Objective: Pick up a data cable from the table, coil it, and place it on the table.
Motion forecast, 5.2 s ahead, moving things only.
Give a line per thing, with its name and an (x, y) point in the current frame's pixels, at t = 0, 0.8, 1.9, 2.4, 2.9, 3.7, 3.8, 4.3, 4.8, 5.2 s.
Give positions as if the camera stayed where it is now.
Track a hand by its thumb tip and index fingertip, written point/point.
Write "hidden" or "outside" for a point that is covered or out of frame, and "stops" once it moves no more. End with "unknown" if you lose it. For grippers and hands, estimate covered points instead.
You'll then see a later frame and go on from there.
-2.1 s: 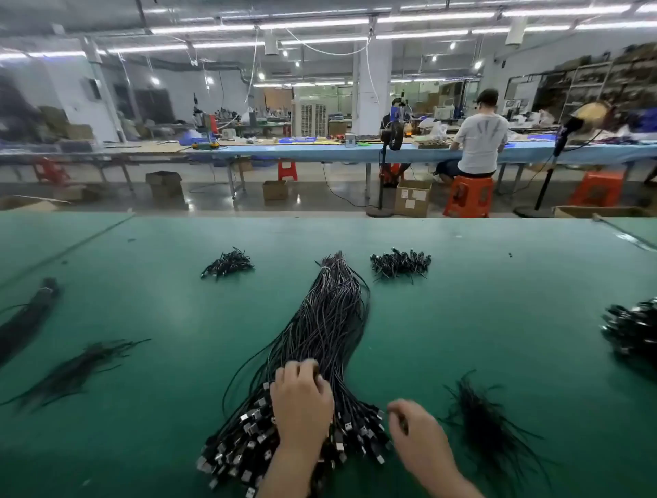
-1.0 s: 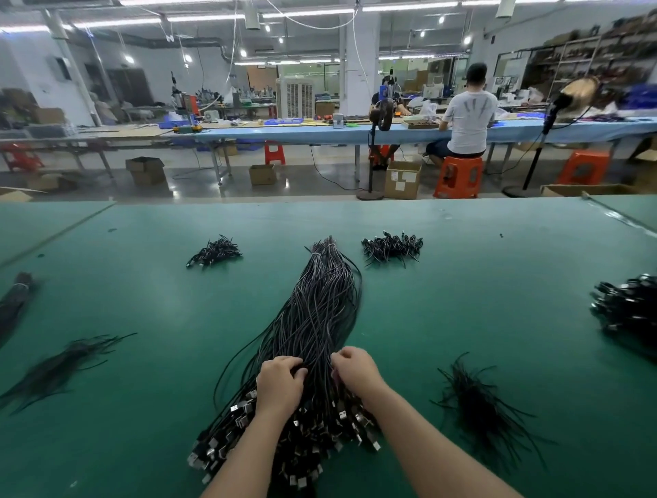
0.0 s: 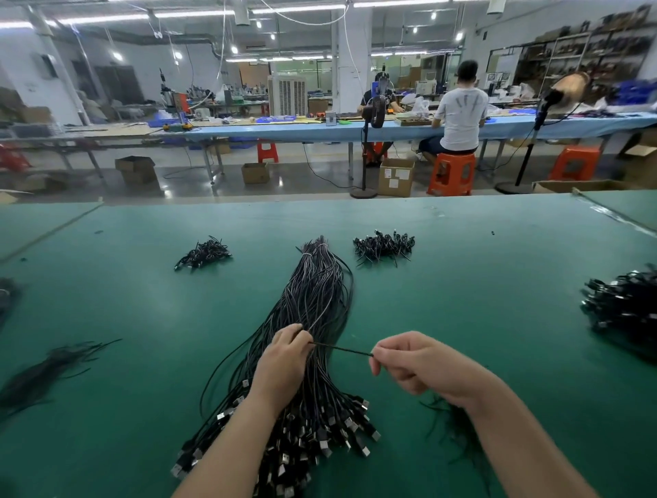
black USB data cable: (354, 352) (360, 333) (312, 335) (334, 366) (317, 341) (318, 372) (317, 372) (296, 344) (297, 343) (329, 364)
left hand: (308, 343)/(310, 345) (360, 339)/(361, 313) (284, 284)/(304, 281) (341, 352)/(356, 371) (303, 321)/(326, 318) (324, 361)/(337, 378) (324, 362)/(335, 378) (285, 326)/(304, 325) (301, 317)/(314, 322) (334, 345)/(346, 360)
right hand: (371, 349)/(374, 373) (365, 314)/(372, 321) (325, 332)/(330, 362) (336, 326)/(354, 343) (322, 335)/(334, 357) (338, 354)/(335, 365) (332, 348)/(335, 358) (306, 337)/(316, 356) (322, 357)/(328, 372) (340, 334)/(353, 348)

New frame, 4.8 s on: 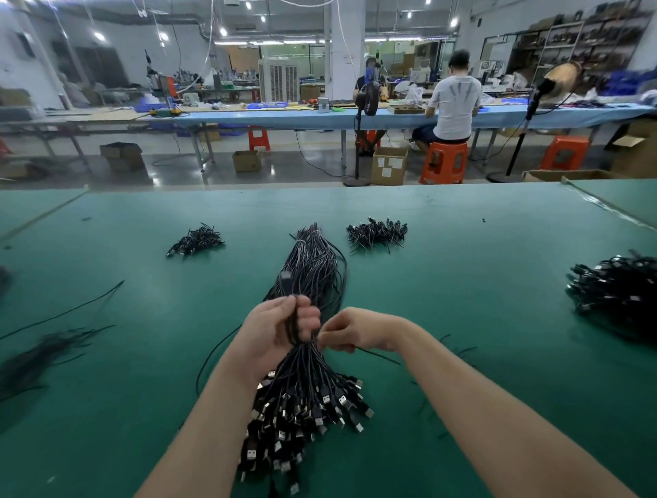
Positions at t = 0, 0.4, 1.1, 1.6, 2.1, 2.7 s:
black USB data cable: (293, 324) (324, 345) (310, 322) (326, 331) (328, 346) (335, 337)
left hand: (297, 299)/(309, 304) (329, 327)/(340, 341) (298, 296)/(314, 294) (321, 309)/(334, 310) (328, 328)/(340, 334) (331, 331)/(344, 335)
right hand: (317, 338)/(323, 352) (334, 316)/(347, 329) (316, 322)/(323, 341) (332, 343)/(332, 339) (334, 362)/(329, 353) (342, 352)/(329, 339)

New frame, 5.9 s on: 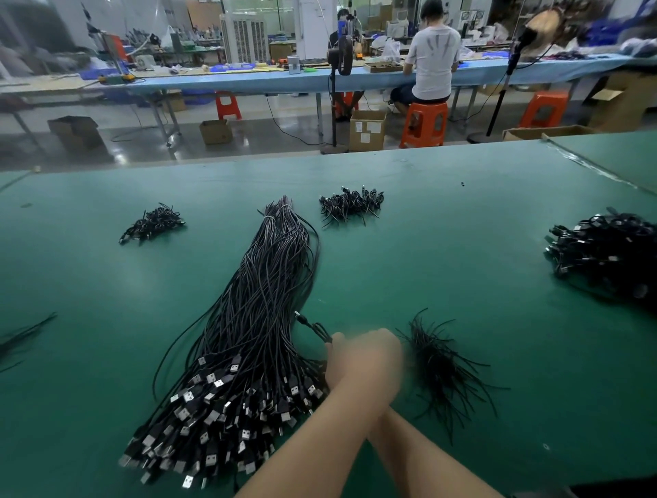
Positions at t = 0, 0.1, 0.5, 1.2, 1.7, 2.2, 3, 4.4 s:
black USB data cable: hidden hidden (335, 332) (325, 340) (324, 336) (326, 338) (328, 352) (336, 357)
black twist tie: hidden hidden (294, 320) (330, 337) (331, 335) (330, 338) (329, 343) hidden

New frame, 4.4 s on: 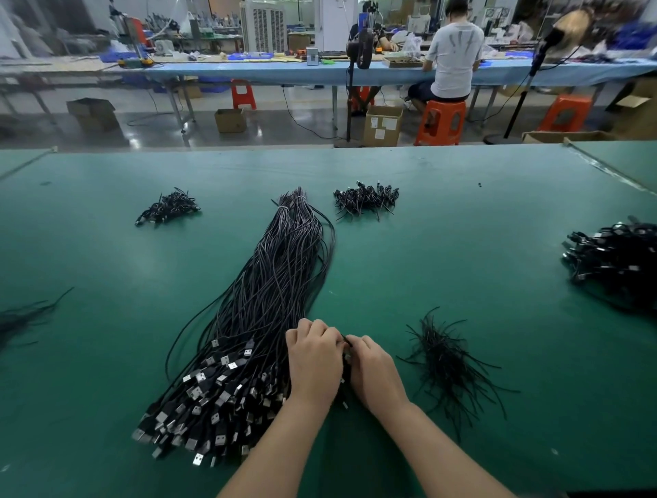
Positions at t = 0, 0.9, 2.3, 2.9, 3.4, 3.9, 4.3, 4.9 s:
black USB data cable: (346, 349) (356, 326) (345, 315) (340, 317) (345, 314) (334, 298) (351, 321) (340, 304)
black twist tie: hidden (352, 331) (341, 315) (333, 311) (339, 311) (332, 301) (341, 313) (337, 305)
left hand: (342, 345)/(339, 348) (351, 332)/(358, 333) (338, 316)/(342, 315) (331, 314)/(332, 315) (336, 312)/(337, 314) (330, 305)/(328, 312) (334, 314)/(330, 320) (334, 307)/(332, 310)
right hand: (350, 353)/(342, 336) (359, 345)/(361, 316) (342, 315)/(341, 322) (343, 319)/(331, 298) (338, 303)/(342, 324) (340, 309)/(328, 296) (335, 299)/(343, 328) (337, 304)/(331, 282)

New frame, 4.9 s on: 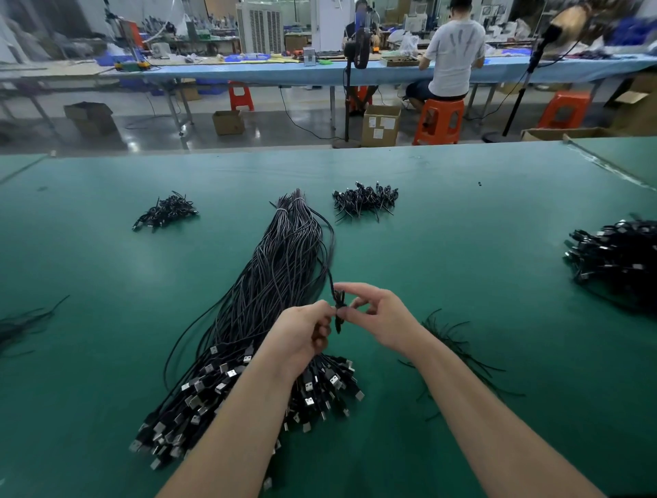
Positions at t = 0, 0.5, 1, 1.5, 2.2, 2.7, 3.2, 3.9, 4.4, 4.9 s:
black USB data cable: (340, 309) (363, 327) (346, 301) (351, 313) (358, 310) (344, 304) (339, 306) (356, 310) (350, 296) (365, 295)
black twist tie: (337, 310) (340, 307) (343, 303) (345, 310) (346, 307) (340, 303) (334, 302) (344, 308) (349, 297) hidden
left hand: (334, 311)/(332, 315) (346, 324)/(343, 327) (340, 306)/(340, 314) (341, 311)/(337, 317) (339, 311)/(337, 317) (337, 305)/(332, 316) (328, 302)/(328, 314) (336, 309)/(336, 314) (332, 311)/(339, 298) (297, 315)/(284, 292)
right hand: (337, 309)/(331, 287) (343, 313)/(357, 334) (342, 297)/(337, 306) (345, 294)/(345, 319) (340, 293)/(341, 308) (338, 297)/(341, 313) (348, 292)/(342, 286) (337, 301)/(336, 307) (353, 299)/(349, 303) (363, 290)/(361, 302)

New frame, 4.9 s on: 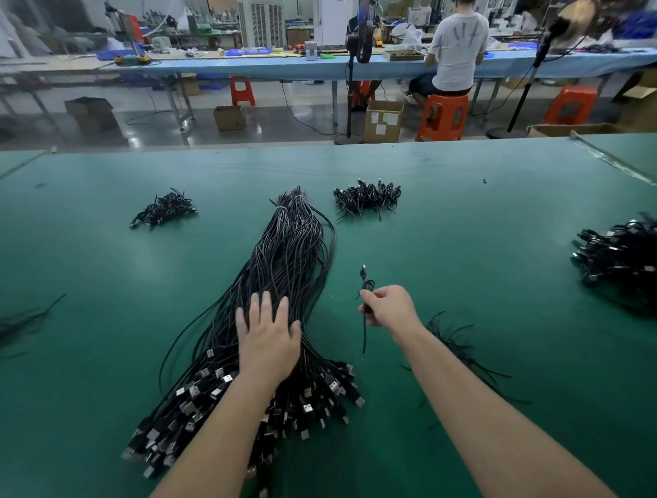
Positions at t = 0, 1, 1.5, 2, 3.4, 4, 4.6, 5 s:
black USB data cable: (366, 298) (379, 261) (393, 238) (402, 249) stops
black USB data cable: hidden hidden hidden hidden (290, 342) (346, 308) (354, 300) (338, 277)
left hand: (296, 317)/(283, 294) (300, 324)/(285, 298) (300, 324)/(287, 299) (298, 322)/(288, 299) (294, 293)/(301, 311) (325, 345)/(310, 347) (353, 302)/(346, 331) (338, 232)/(355, 247)
right hand: (364, 292)/(362, 305) (369, 280)/(384, 268) (399, 260)/(398, 245) (308, 355)/(326, 356) (283, 360)/(296, 385) (369, 281)/(378, 298) (366, 264)/(351, 290) (327, 329)/(316, 349)

